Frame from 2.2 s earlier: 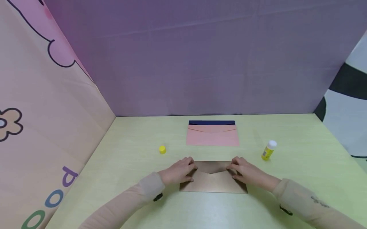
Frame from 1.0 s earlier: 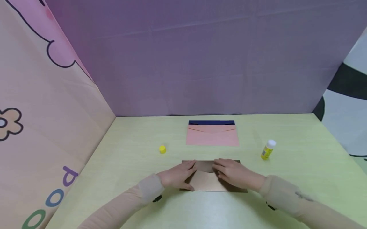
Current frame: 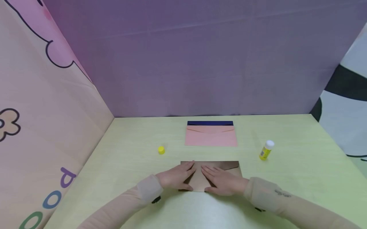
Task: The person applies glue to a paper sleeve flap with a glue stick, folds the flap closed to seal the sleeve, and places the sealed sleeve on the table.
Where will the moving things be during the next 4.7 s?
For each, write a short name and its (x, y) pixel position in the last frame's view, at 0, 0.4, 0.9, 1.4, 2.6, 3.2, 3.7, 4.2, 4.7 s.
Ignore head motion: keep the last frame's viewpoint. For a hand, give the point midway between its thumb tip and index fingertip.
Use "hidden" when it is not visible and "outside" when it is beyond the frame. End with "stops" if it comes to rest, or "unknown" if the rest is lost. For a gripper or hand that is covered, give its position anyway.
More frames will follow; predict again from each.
right hand: (204, 179) (210, 179) (218, 178) (223, 177) (207, 180) (216, 171) (234, 163) (244, 169) unknown

